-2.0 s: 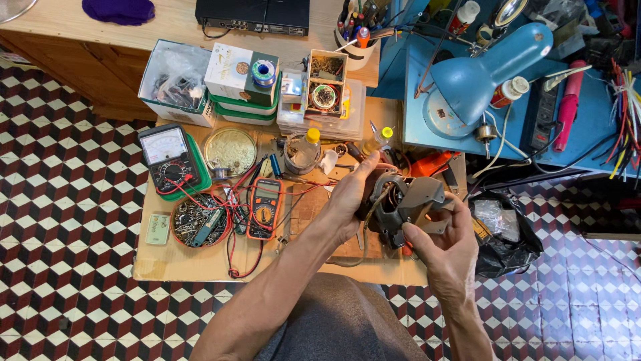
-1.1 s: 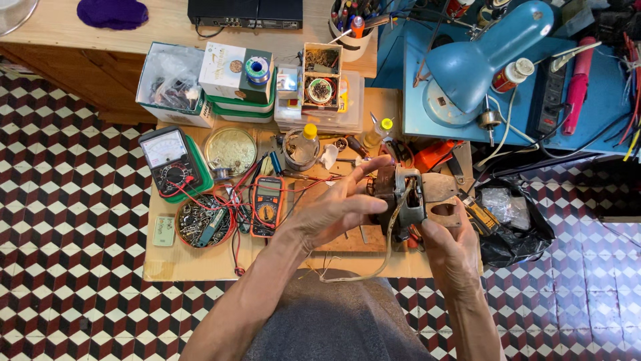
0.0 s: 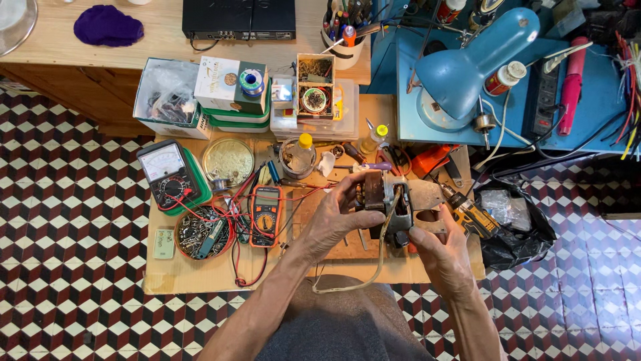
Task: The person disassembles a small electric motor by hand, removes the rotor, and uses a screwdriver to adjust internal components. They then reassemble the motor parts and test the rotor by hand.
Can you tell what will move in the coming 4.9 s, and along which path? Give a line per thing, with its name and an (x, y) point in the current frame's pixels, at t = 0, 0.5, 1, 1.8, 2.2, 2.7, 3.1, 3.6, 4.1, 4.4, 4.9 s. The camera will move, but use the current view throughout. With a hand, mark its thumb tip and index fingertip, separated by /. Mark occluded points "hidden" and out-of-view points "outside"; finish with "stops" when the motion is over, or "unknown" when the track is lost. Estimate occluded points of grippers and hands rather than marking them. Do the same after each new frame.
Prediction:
small electric motor with metal bracket: (395, 205) (397, 210) (391, 206) (365, 199) (372, 199) (373, 185) (371, 178) (372, 174) (367, 164) stops
left hand: (379, 223)/(374, 174) (379, 240)/(380, 176) (376, 220)/(376, 174) (349, 185)/(360, 172) (358, 182)/(367, 184) (362, 162)/(367, 178) (365, 159)/(358, 166) (353, 151)/(357, 155) (348, 145)/(355, 143) stops
right hand: (415, 231)/(418, 199) (413, 243)/(412, 203) (406, 240)/(410, 205) (387, 212)/(389, 195) (388, 193)/(386, 176) (382, 177)/(376, 169) (380, 174)/(374, 165) (378, 176)/(373, 162) (368, 185)/(374, 151) (368, 182)/(377, 146) (365, 187)/(374, 149)

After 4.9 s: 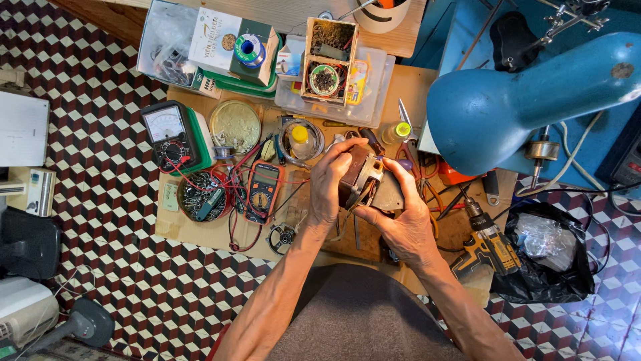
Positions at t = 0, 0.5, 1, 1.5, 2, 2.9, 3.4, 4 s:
small electric motor with metal bracket: (368, 182) (361, 186) (362, 190) (362, 192) (361, 194) (365, 196) (362, 197) (366, 205)
left hand: (343, 157)/(363, 144) (331, 165)/(354, 151) (334, 166)/(357, 157) (335, 169)/(356, 159) (334, 170)/(354, 159) (338, 174)/(358, 163) (331, 172)/(353, 164) (361, 231)/(360, 171)
right hand: (356, 213)/(386, 161) (348, 222)/(386, 162) (350, 225)/(384, 165) (349, 226)/(382, 168) (349, 228)/(382, 171) (351, 231)/(384, 174) (347, 232)/(384, 174) (392, 212)/(392, 171)

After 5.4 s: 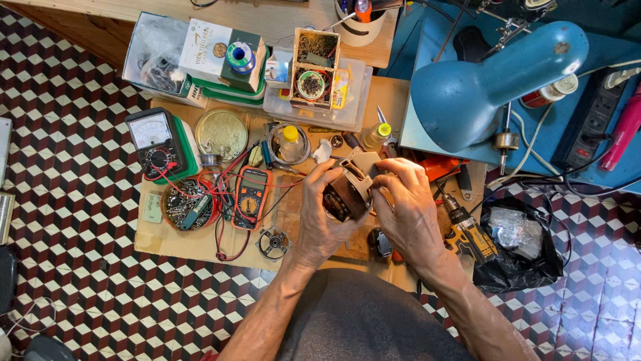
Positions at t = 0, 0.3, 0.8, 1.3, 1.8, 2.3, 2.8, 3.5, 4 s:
small electric motor with metal bracket: (350, 187) (348, 187) (344, 189) (357, 193) (350, 198) (338, 205) (326, 211) (319, 214) (332, 207)
left hand: (371, 209)/(338, 171) (363, 212)/(329, 178) (360, 218)/(320, 171) (353, 203)/(344, 166) (323, 173)/(349, 171) (309, 177)/(347, 184) (295, 174)/(350, 186) (286, 169)/(343, 183) (297, 172)/(330, 171)
right hand: (374, 193)/(378, 180) (370, 201)/(378, 190) (368, 200)/(370, 188) (383, 194)/(374, 188) (414, 191)/(407, 182) (379, 198)/(371, 187) (373, 207)/(370, 178) (370, 211)/(370, 179) (376, 200)/(356, 197)

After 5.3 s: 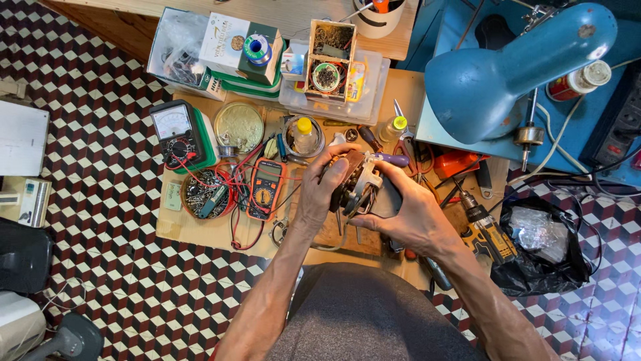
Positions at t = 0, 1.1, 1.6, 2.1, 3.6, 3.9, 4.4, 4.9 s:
small electric motor with metal bracket: (363, 187) (365, 187) (365, 183) (363, 180) (359, 182) (363, 184) (372, 184) (377, 181)
left hand: (344, 161)/(356, 150) (337, 151)/(360, 151) (326, 152)/(354, 147) (321, 149)/(344, 139) (325, 159)/(354, 144) (328, 160)/(356, 149) (340, 166)/(357, 152) (337, 154)/(353, 152)
right hand: (356, 225)/(376, 162) (375, 215)/(372, 155) (378, 213)/(398, 148) (416, 180)/(403, 149) (360, 228)/(391, 174) (365, 224)/(393, 172) (377, 223)/(399, 174) (378, 215)/(402, 173)

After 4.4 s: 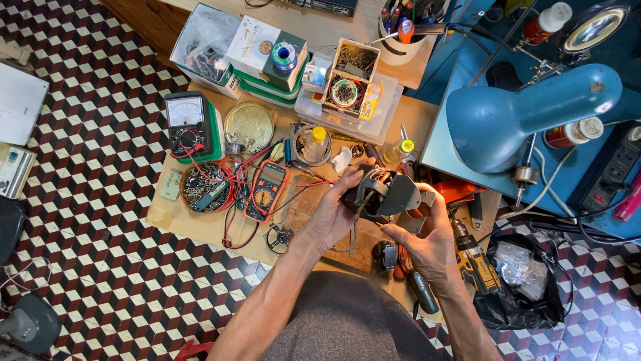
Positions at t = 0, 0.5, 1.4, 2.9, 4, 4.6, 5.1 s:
small electric motor with metal bracket: (382, 195) (388, 192) (385, 188) (391, 197) (386, 188) (395, 184) (396, 187)
left hand: (354, 173)/(371, 163) (353, 162)/(367, 163) (345, 162)/(362, 156) (361, 171)/(374, 158) (380, 198)/(378, 153) (404, 210)/(393, 150) (400, 218)/(398, 157)
right hand: (382, 231)/(408, 189) (387, 222)/(411, 188) (391, 210)/(402, 185) (395, 226)/(404, 197) (393, 213)/(398, 191) (414, 210)/(415, 189) (415, 198)/(413, 192)

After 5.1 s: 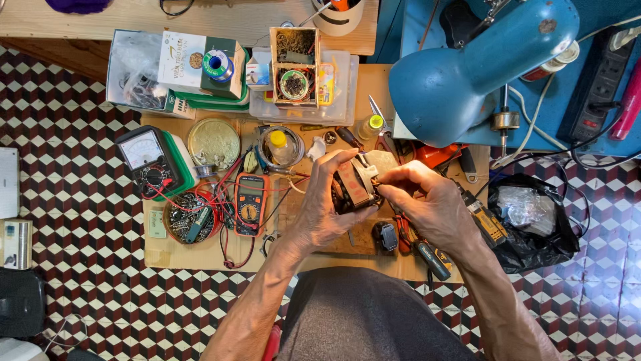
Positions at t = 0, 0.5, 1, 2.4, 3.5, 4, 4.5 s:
small electric motor with metal bracket: (362, 183) (353, 186) (351, 189) (353, 194) (345, 184) (349, 191) (344, 206)
left hand: (376, 212)/(354, 152) (369, 217)/(347, 148) (364, 223)/(347, 154) (367, 223)/(352, 169) (361, 208)/(343, 161) (330, 188)/(344, 162) (316, 200)/(346, 174)
right hand: (384, 190)/(382, 181) (379, 183)/(374, 173) (384, 194)/(381, 184) (382, 194)/(377, 178) (385, 184)/(385, 173) (390, 179)/(387, 168) (387, 227)/(395, 171)

